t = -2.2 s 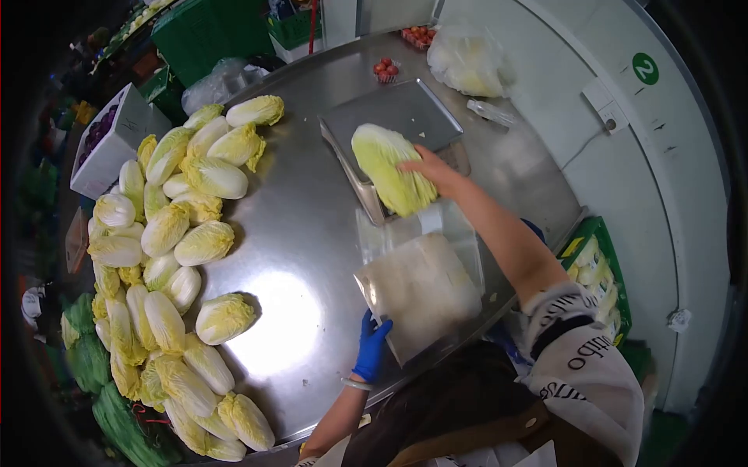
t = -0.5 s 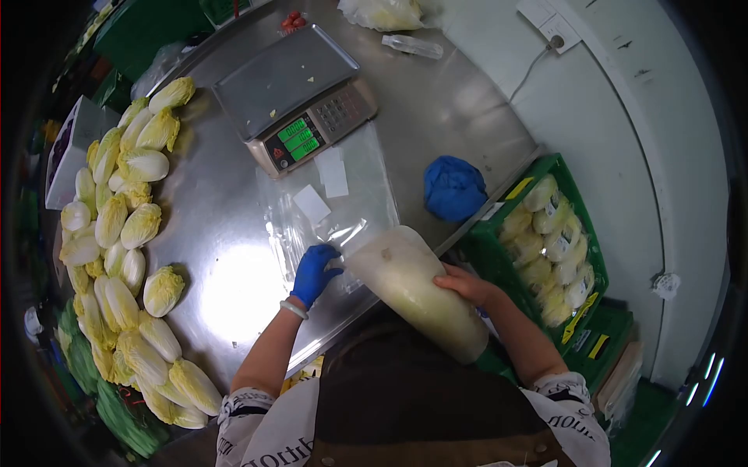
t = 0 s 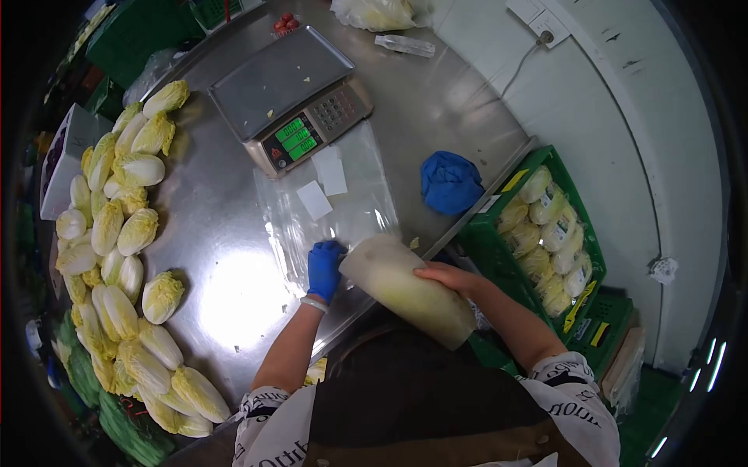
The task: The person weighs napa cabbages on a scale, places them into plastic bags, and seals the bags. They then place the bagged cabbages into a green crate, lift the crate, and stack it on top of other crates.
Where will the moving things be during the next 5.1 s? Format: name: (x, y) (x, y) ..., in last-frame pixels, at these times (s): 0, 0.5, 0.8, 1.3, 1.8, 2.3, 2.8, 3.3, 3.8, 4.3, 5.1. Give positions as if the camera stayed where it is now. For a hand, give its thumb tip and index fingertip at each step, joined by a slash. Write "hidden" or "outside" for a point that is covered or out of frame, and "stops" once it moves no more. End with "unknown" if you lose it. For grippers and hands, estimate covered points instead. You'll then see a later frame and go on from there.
napa cabbage: (415, 297) (400, 288) (395, 287) (420, 290) (443, 298) (418, 291) (388, 263) (353, 297) (344, 309) (343, 315) (353, 330)
translucent plastic wrapping sheet: (407, 290) (392, 280) (385, 275) (411, 281) (430, 292) (395, 279) (369, 266) (361, 289) (469, 163) (367, 188) (366, 196)
clear plastic bag: (325, 216) (321, 225) (326, 229) (325, 219) (342, 219) (407, 241) (386, 266) (357, 304) (349, 319) (348, 317) (362, 335)
left hand: (339, 256)/(345, 249) (383, 245)/(385, 236) (375, 246)/(371, 216) (338, 247)/(330, 231) (341, 225)/(346, 212) (421, 270)/(431, 252) (381, 302)/(395, 297) (327, 323)/(338, 315) (304, 314)/(326, 324) (294, 318)/(321, 326) (357, 378)/(361, 371)
right hand: (416, 272)/(408, 273) (400, 255)/(391, 258) (399, 255)/(389, 247) (437, 261)/(421, 270) (458, 278)/(439, 279) (433, 267)/(419, 261) (395, 276)/(404, 243) (359, 356)/(359, 338) (506, 363)/(520, 357) (395, 296)/(394, 287) (383, 390)/(380, 385)

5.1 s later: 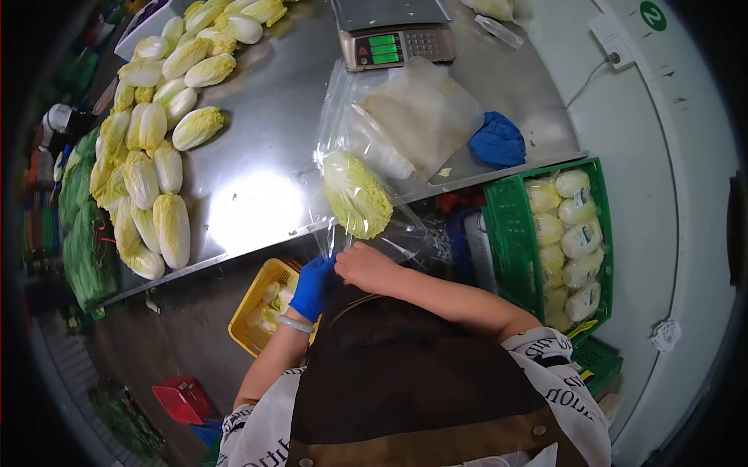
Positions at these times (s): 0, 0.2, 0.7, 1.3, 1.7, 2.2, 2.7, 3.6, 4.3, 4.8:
napa cabbage: (356, 194) (353, 196) (352, 196) (353, 195) (352, 205) (343, 199) (424, 169) (589, 245) (570, 243) (671, 306)
clear plastic bag: (361, 208) (360, 212) (359, 211) (355, 206) (352, 207) (343, 201) (422, 169) (589, 245) (571, 242) (672, 306)
green crate of bagged cabbages: (552, 248) (552, 248) (552, 248) (552, 248) (552, 248) (552, 248) (552, 248) (552, 248) (545, 260) (561, 355)
left hand: (330, 257)/(339, 255) (328, 258)/(334, 255) (325, 261)/(330, 256) (333, 266)/(341, 252) (314, 227)/(324, 233) (316, 224)/(323, 226) (381, 165)/(390, 144) (572, 188)/(570, 177) (569, 177)/(560, 181) (669, 243)/(656, 245)
right hand: (350, 283)/(349, 275) (357, 293)/(355, 284) (421, 294)/(420, 284) (406, 235)/(401, 226) (389, 200)/(392, 215) (365, 232)/(356, 203) (461, 159)/(454, 166) (583, 280)/(596, 279) (576, 332)/(566, 338) outside/(489, 466)

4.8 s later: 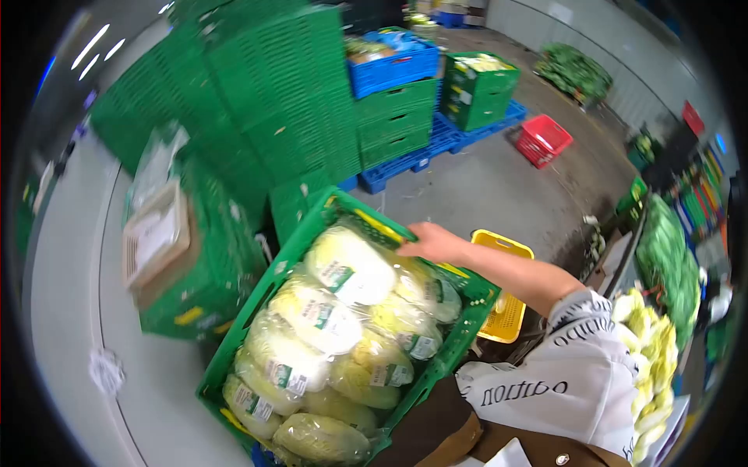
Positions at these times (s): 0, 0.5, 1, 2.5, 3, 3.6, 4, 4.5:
napa cabbage: (321, 439) (406, 207) (462, 103) (493, 60) (482, 67) (478, 67) (477, 66) (484, 57)
clear plastic bag: (321, 440) (405, 208) (462, 103) (494, 61) (483, 67) (479, 67) (477, 67) (484, 57)
green crate of bagged cabbages: (347, 339) (442, 214) (497, 146) (492, 64) (479, 71) stops
left hand: (270, 456)/(271, 445) (343, 183)/(339, 182) (443, 84)/(440, 85) (481, 42)/(466, 44) (468, 48)/(458, 49) (475, 51)/(464, 55) (473, 53)/(466, 56) (498, 134)/(495, 140)
right hand: (418, 261)/(423, 251) (544, 215)/(545, 216) (574, 174)/(576, 176) (531, 56)/(530, 56) (511, 60)/(511, 59) (510, 58)/(508, 58) (512, 57)/(511, 56) (516, 98)/(512, 99)

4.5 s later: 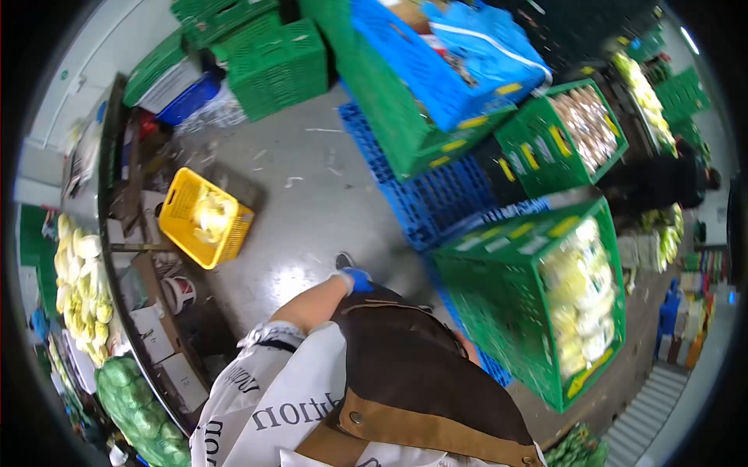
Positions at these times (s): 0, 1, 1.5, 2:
left hand: (375, 284)/(372, 280) (206, 199)/(208, 201) (187, 100)/(192, 101) (227, 91)/(232, 94)
right hand: (452, 344)/(452, 335) (301, 82)/(303, 85) (298, 73)/(303, 80) (334, 55)/(337, 61)

